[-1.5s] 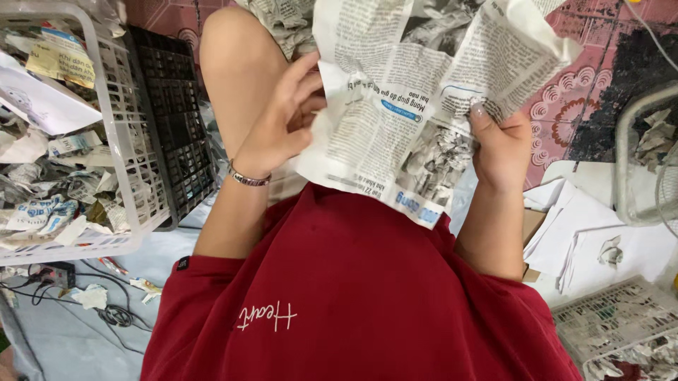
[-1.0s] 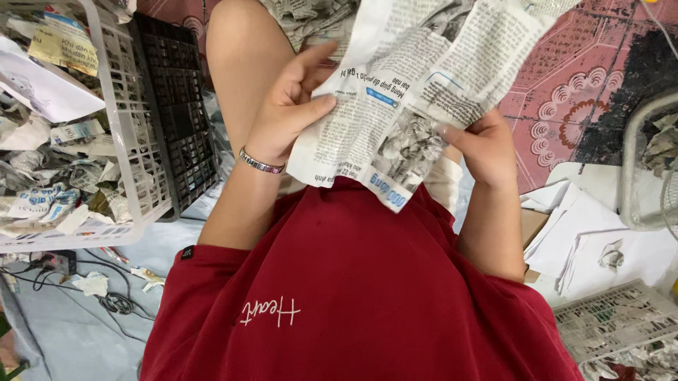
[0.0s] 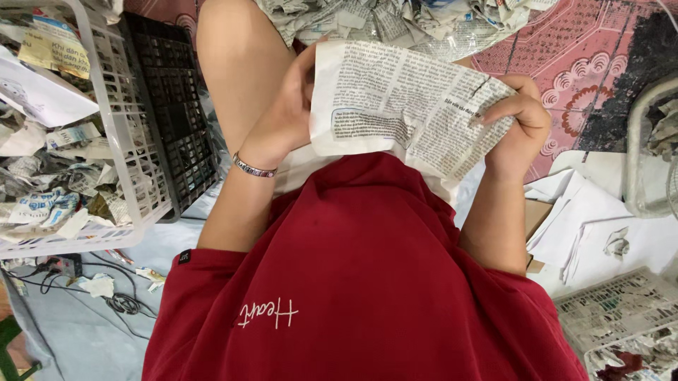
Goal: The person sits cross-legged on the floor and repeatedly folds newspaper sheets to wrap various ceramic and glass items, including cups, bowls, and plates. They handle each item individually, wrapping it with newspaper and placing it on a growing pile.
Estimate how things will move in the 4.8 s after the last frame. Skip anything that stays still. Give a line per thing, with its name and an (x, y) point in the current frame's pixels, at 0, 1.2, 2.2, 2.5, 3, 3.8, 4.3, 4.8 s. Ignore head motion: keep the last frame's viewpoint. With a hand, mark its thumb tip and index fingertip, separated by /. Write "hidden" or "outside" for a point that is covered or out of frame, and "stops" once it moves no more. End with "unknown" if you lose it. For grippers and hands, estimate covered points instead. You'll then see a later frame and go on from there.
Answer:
newspaper sheet: (403, 106) (367, 83) (421, 73) (432, 78) (437, 112) (432, 117) (418, 120) (409, 154)
left hand: (310, 112)/(327, 44) (366, 112)/(340, 63) (346, 114)/(307, 48) (338, 109)/(299, 44) (349, 107)/(341, 55) (378, 132)/(385, 117) (371, 130)/(379, 108) (370, 147)/(387, 122)
right hand: (481, 105)/(485, 116) (412, 120)/(389, 82) (503, 83)/(505, 56) (505, 89)/(514, 62) (472, 113)/(485, 97) (517, 104)/(495, 99) (435, 130)/(437, 113) (448, 139)/(448, 141)

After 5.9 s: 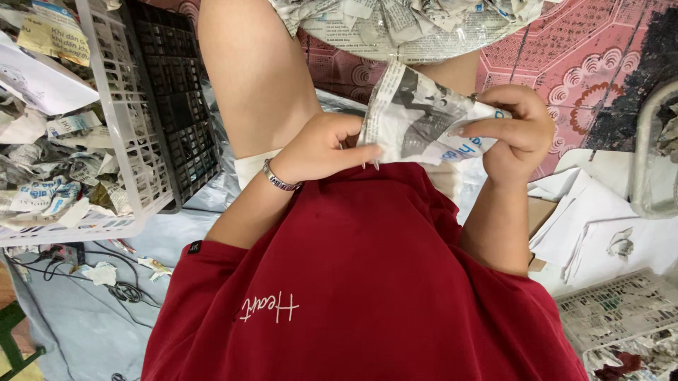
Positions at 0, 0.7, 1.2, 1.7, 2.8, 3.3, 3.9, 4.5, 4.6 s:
newspaper sheet: (424, 122) (362, 109) (392, 159) (395, 111) (383, 121) (353, 92) outside outside outside
left hand: (376, 156)/(370, 154) (357, 159)/(350, 158) (360, 159)/(355, 150) (366, 116)/(376, 96) (358, 116)/(364, 77) (319, 110)/(316, 75) outside outside/(291, 14) (288, 1)/(296, 18)
right hand: (482, 127)/(470, 121) (452, 163)/(482, 59) (431, 117)/(430, 118) (427, 123)/(425, 98) (428, 130)/(429, 93) (394, 87)/(390, 78) (316, 24)/(327, 5) (349, 29)/(371, 19) (337, 21)/(354, 8)

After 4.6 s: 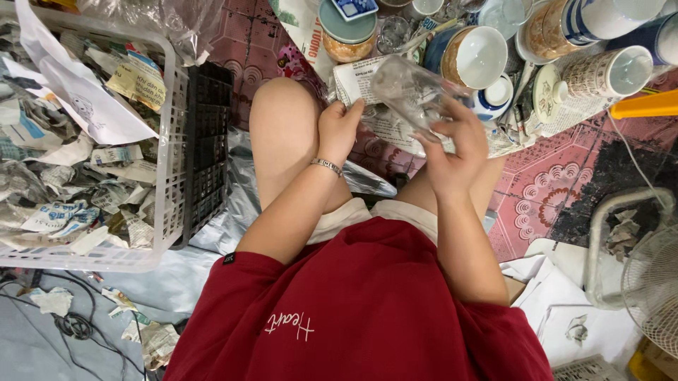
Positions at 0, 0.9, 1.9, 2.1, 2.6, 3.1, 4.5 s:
newspaper sheet: (362, 83) (347, 97) stops
clear glass mug: (413, 95) (356, 76) (386, 78) stops
left hand: (361, 100)/(363, 112) (368, 121)/(364, 126) (392, 138)/(391, 143) (402, 163)/(399, 159) (382, 181)/(381, 164) (383, 180)/(375, 169) (381, 179)/(375, 165)
right hand: (418, 134)/(437, 129) (371, 95)/(390, 90) (441, 158)/(450, 134) (490, 181)/(502, 170) (475, 169)/(481, 160) (475, 169)/(480, 159) (505, 123)/(531, 102)

